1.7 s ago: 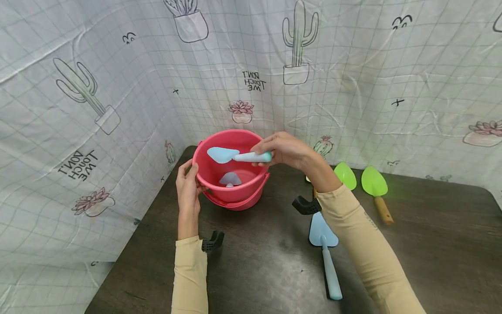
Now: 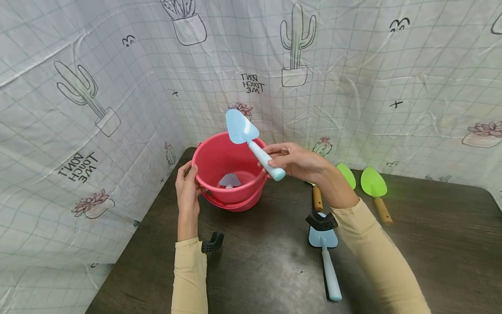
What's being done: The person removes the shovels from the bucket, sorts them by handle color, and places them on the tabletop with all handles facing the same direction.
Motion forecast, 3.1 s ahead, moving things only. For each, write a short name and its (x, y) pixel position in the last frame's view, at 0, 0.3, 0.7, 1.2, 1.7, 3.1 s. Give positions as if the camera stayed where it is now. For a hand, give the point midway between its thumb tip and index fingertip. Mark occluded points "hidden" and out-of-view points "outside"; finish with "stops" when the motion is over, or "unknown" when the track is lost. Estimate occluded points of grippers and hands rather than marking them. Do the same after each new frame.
light blue shovel: (253, 146) (265, 140) (281, 140) (296, 144) (309, 150) (334, 174)
right hand: (271, 157) (281, 152) (296, 152) (310, 158) (323, 166) (347, 192)

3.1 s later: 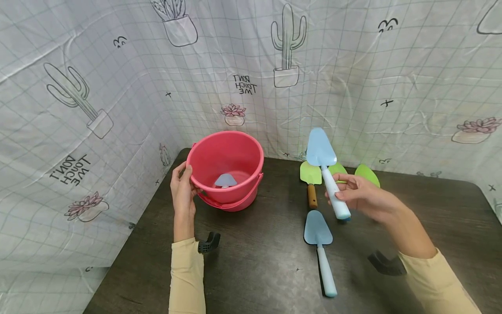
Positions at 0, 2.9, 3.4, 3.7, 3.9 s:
light blue shovel: (326, 174) (366, 229) (368, 238) (369, 242) (370, 244)
right hand: (339, 191) (379, 240) unknown

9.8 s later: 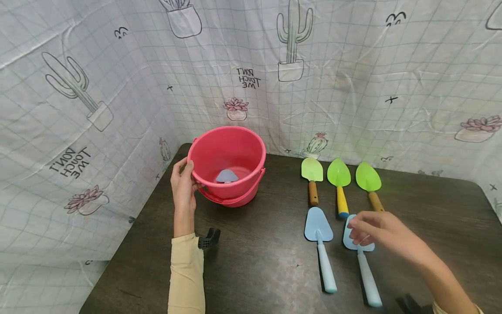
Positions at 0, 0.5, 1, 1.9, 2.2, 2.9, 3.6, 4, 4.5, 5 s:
right hand: (356, 227) (345, 217) (331, 200) (304, 186) (289, 181) (257, 171) (237, 167) (233, 173) (234, 179) (235, 181)

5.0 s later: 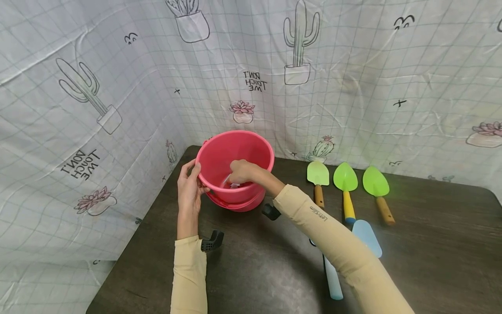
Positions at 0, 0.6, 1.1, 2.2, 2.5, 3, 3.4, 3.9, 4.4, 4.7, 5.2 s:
light blue shovel: (234, 185) (229, 182) (233, 184) (238, 177) (236, 177) (232, 178) (231, 180) (231, 177) (231, 172) (232, 168) (234, 164)
right hand: (240, 183) (241, 185) (242, 185) (248, 171) (248, 172) (242, 174) (241, 175) (240, 173) (242, 169) (244, 165) (246, 161)

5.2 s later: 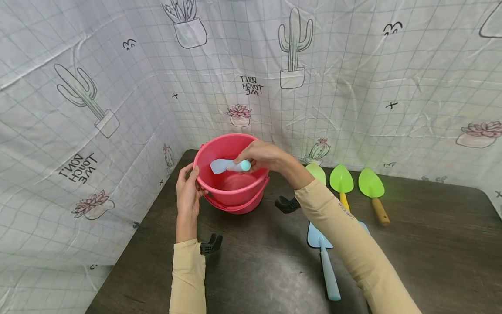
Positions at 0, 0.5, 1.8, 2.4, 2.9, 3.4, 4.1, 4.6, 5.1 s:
light blue shovel: (231, 166) (233, 163) (237, 156) (243, 151) (245, 150) (259, 150) (281, 148) (291, 149) (299, 154)
right hand: (243, 163) (247, 160) (253, 158) (258, 156) (263, 155) (275, 154) (295, 152) (304, 155) (311, 159)

